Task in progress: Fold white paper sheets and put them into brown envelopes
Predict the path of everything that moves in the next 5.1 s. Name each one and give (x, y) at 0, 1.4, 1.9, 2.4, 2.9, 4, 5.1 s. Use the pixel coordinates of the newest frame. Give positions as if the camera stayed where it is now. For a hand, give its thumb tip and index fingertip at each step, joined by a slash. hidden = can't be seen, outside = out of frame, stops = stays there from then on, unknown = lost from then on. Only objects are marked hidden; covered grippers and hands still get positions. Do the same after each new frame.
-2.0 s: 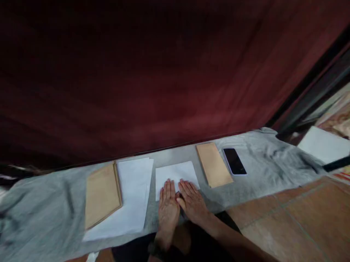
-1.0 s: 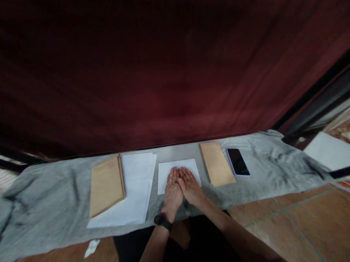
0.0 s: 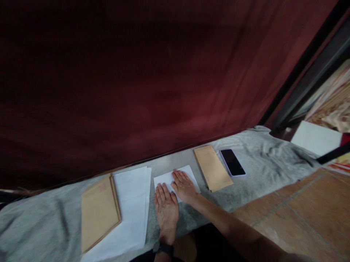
folded white paper sheet: (176, 185) (174, 186) (175, 187) (176, 186) (176, 188) (175, 187) (169, 181)
left hand: (171, 197)/(165, 185) (171, 191)/(162, 181) (169, 200)/(161, 189) (169, 207)/(163, 195) (176, 214)/(170, 200) (163, 196)/(159, 187) (170, 191)/(168, 185)
right hand: (172, 184)/(172, 174) (181, 184)/(181, 172) (185, 199)/(183, 186) (192, 202)/(191, 186) (188, 208)/(184, 193) (184, 183)/(183, 173) (184, 181)/(181, 177)

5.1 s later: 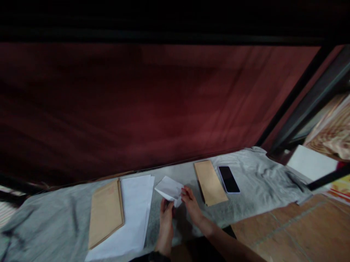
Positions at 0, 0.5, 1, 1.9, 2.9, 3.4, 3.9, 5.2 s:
folded white paper sheet: (171, 190) (169, 194) (171, 193) (175, 191) (178, 203) stops
left hand: (171, 200)/(169, 194) (174, 203)/(159, 194) unknown
right hand: (184, 192)/(182, 188) (187, 195)/(178, 199) (183, 195)/(180, 197) (190, 189)/(189, 189) (184, 212)/(177, 200) (185, 210)/(182, 197) stops

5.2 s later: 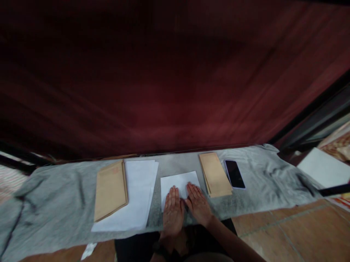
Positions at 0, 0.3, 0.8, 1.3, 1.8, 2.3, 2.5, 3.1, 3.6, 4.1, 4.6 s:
left hand: (178, 203)/(177, 189) (172, 203)/(169, 190) (176, 193)/(175, 180) (173, 191)/(171, 179) (175, 189)/(174, 178) (169, 193)/(165, 181) (174, 195)/(174, 182) (172, 203)/(168, 190) (176, 212)/(176, 199) (173, 220)/(173, 206) (185, 204)/(185, 191)
right hand: (187, 200)/(187, 187) (191, 197)/(192, 186) (185, 191)/(184, 180) (187, 185)/(187, 175) (182, 184)/(182, 176) (190, 186)/(192, 175) (185, 191)/(183, 181) (189, 196)/(190, 183) (190, 203)/(188, 190) (196, 213)/(194, 198) (197, 213)/(195, 198)

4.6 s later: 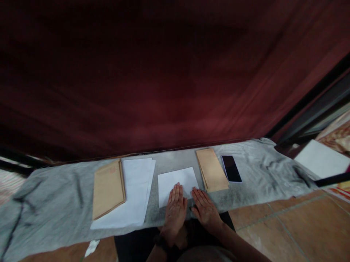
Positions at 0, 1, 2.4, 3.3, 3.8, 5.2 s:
left hand: (182, 200)/(182, 186) (173, 209)/(173, 195) (161, 206)/(170, 192) (159, 209)/(168, 194) (160, 207)/(170, 192) (172, 186)/(172, 175)
right hand: (194, 207)/(192, 193) (194, 207)/(192, 193) (185, 204)/(179, 194) (185, 208)/(181, 196) (177, 196)/(175, 186) (178, 183)/(178, 173)

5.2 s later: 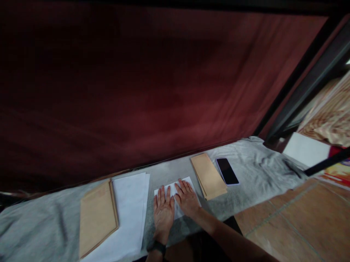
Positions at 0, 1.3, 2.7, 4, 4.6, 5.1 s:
left hand: (170, 200)/(169, 188) (175, 218)/(174, 202) (171, 223)/(174, 209) (180, 210)/(181, 196) (174, 214)/(172, 199) (164, 222)/(174, 204)
right hand: (175, 196)/(175, 185) (192, 215)/(194, 199) (189, 209)/(185, 196) (186, 219)/(179, 207) stops

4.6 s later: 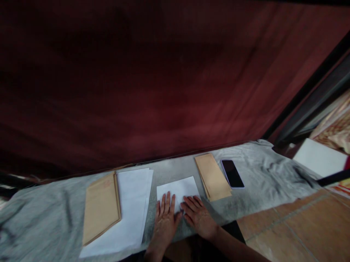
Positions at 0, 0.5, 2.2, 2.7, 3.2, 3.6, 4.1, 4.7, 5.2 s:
left hand: (175, 211)/(174, 196) (165, 218)/(176, 202) (157, 202)/(150, 194) (165, 198)/(165, 200) (163, 199)/(164, 194) (167, 198)/(166, 189) (182, 191)/(181, 180) (177, 212)/(174, 197) (178, 226)/(171, 210)
right hand: (185, 216)/(180, 206) (185, 216)/(181, 205) (192, 190)/(185, 186) (190, 198)/(188, 190) (192, 204)/(185, 192) (186, 211)/(182, 199) (186, 212)/(182, 199) (187, 211)/(182, 199) (194, 215)/(189, 201)

